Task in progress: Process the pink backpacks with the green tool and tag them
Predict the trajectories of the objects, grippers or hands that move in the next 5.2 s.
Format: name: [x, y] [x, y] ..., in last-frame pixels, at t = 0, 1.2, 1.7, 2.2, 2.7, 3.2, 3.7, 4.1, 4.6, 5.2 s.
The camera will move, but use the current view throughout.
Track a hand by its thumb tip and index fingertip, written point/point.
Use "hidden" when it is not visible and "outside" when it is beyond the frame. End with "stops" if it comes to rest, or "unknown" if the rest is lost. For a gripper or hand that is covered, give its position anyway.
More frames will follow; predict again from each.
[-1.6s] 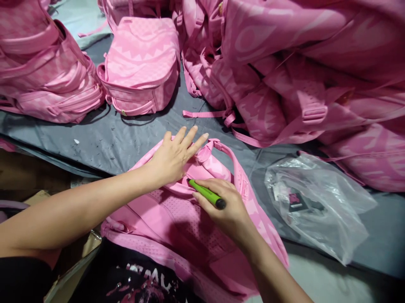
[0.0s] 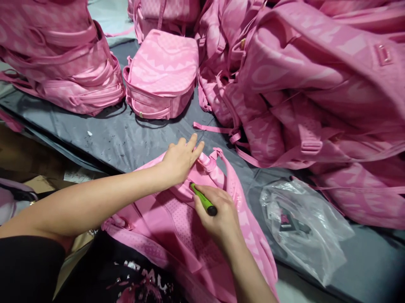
pink patterned backpack: [190, 231] [189, 245] [182, 232] [179, 224] [178, 221] [170, 224] [176, 215] stops
green pen-shaped tool: [203, 199] [182, 210] [170, 199] [165, 192] [165, 193] [153, 173] [152, 160] [166, 169] [166, 172] [177, 174]
left hand: [187, 170]/[202, 142] [150, 181]/[165, 143] [144, 176]/[153, 139] [142, 173]/[152, 137] [142, 172]/[153, 137] [141, 170]/[154, 136] [142, 170]/[153, 135] [141, 168]/[156, 136] [149, 167]/[164, 131] [155, 167]/[168, 134]
right hand: [198, 195]/[194, 188] [175, 210]/[171, 200] [162, 196]/[160, 188] [158, 191]/[156, 183] [155, 188]/[153, 181] [160, 167]/[162, 169] [155, 161]/[156, 158] [162, 172]/[166, 167] [169, 173]/[171, 172] [178, 176]/[182, 176]

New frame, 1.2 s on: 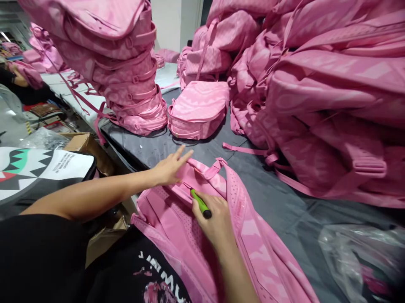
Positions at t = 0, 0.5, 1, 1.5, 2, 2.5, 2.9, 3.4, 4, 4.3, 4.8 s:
pink patterned backpack: [206, 240] [201, 229] [198, 221] [197, 217] [190, 214] [196, 212] [197, 213] [194, 212] [195, 213] [192, 212] [191, 216]
green pen-shaped tool: [201, 204] [192, 193] [189, 188] [188, 188] [181, 174] [182, 166] [192, 175] [192, 178] [201, 181] [201, 181] [205, 182]
left hand: [178, 179]/[192, 151] [174, 176]/[184, 150] [173, 173]/[183, 149] [173, 173]/[185, 149] [173, 171]/[185, 148] [173, 172]/[185, 147] [172, 170]/[187, 148] [179, 171]/[193, 145] [183, 172]/[196, 147] stops
right hand: [194, 201]/[193, 194] [186, 189]/[185, 184] [183, 186]/[183, 180] [181, 182]/[180, 178] [187, 170]/[189, 172] [184, 166]/[185, 165] [189, 177]/[193, 173] [194, 179]/[197, 180] [203, 182]/[206, 183] stops

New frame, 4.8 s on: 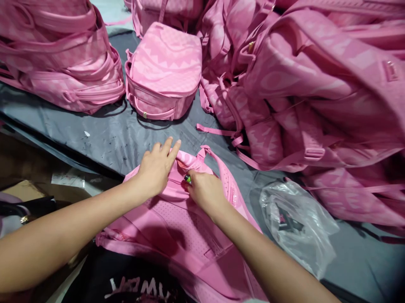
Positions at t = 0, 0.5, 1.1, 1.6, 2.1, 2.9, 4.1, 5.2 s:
pink patterned backpack: [184, 231] [192, 230] [187, 228] [226, 256] [218, 263] [212, 285] [213, 244] hidden
green pen-shaped tool: [189, 179] [188, 178] [337, 225] [305, 228] [290, 224] [245, 212] [171, 199] hidden
small black and pink tag: [283, 222] [283, 222] [284, 222] [285, 222] [264, 214] [213, 195] hidden hidden
left hand: [164, 169]/[179, 141] [175, 176]/[190, 143] [176, 173]/[186, 146] [198, 190]/[216, 167] [199, 189]/[216, 166] [180, 211]/[170, 179] [159, 200]/[157, 178] unknown
right hand: [188, 181]/[190, 180] [188, 182]/[190, 180] [300, 210]/[283, 208] [295, 225]/[302, 231] unknown

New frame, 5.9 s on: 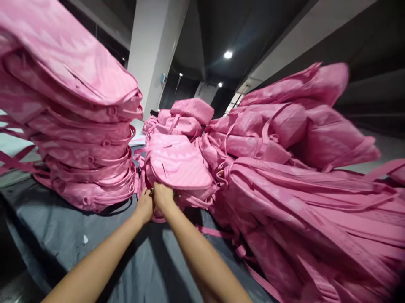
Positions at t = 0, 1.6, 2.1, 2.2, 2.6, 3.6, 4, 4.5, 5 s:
pink patterned backpack: [178, 167] [169, 162] stops
pink patterned backpack: [316, 215] [286, 273] outside outside outside outside outside outside outside
left hand: [155, 205]/[158, 199] [219, 286]/[213, 266] unknown

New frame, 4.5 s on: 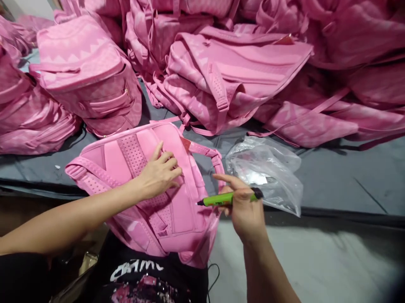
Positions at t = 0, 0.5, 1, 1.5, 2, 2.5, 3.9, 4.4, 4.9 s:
green pen-shaped tool: [228, 198] [210, 182] [208, 180] [208, 179] [206, 182] [220, 224] [185, 189] [181, 181] [175, 178]
pink patterned backpack: [152, 189] [146, 186] [145, 183] [148, 186] [150, 196] [157, 221] [166, 214] [168, 210] [164, 206]
left hand: [181, 183]/[177, 174] [177, 175]/[177, 178] [175, 173]/[175, 176] [175, 173]/[176, 175] [178, 176]/[175, 174] [177, 205]/[157, 192] [164, 167]/[173, 138] [161, 165]/[165, 139] [154, 162]/[163, 139]
right hand: [238, 188]/[216, 175] [192, 175]/[194, 178] [189, 174]/[192, 176] [188, 174]/[190, 176] [191, 175]/[192, 175] [187, 199]/[191, 179] [178, 189]/[173, 180] [176, 180]/[171, 175] [165, 177]/[162, 172]

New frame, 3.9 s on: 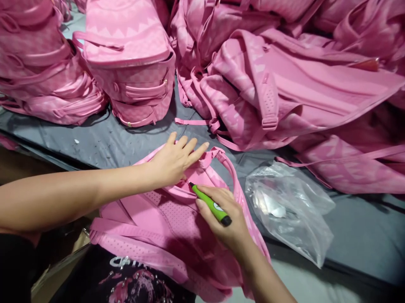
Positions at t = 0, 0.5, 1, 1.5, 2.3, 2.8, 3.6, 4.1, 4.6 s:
green pen-shaped tool: [211, 205] [205, 193] [200, 188] [196, 188] [190, 184] [183, 199] [175, 187] [166, 179] [169, 181]
pink patterned backpack: [180, 223] [181, 217] [178, 212] [178, 212] [175, 214] [185, 231] [178, 210] [175, 203] [173, 203]
left hand: [188, 172]/[208, 144] [182, 167]/[195, 141] [176, 163]/[192, 140] [175, 159]/[186, 137] [175, 160]/[185, 138] [156, 173]/[177, 138] [149, 164]/[159, 132] stops
right hand: [201, 202]/[197, 190] [199, 189]/[194, 183] [188, 183]/[186, 177] [186, 179]/[184, 176] [186, 179]/[182, 177] [176, 191]/[173, 187] [167, 185]/[166, 178] [160, 176]/[156, 169] [164, 179]/[160, 170]

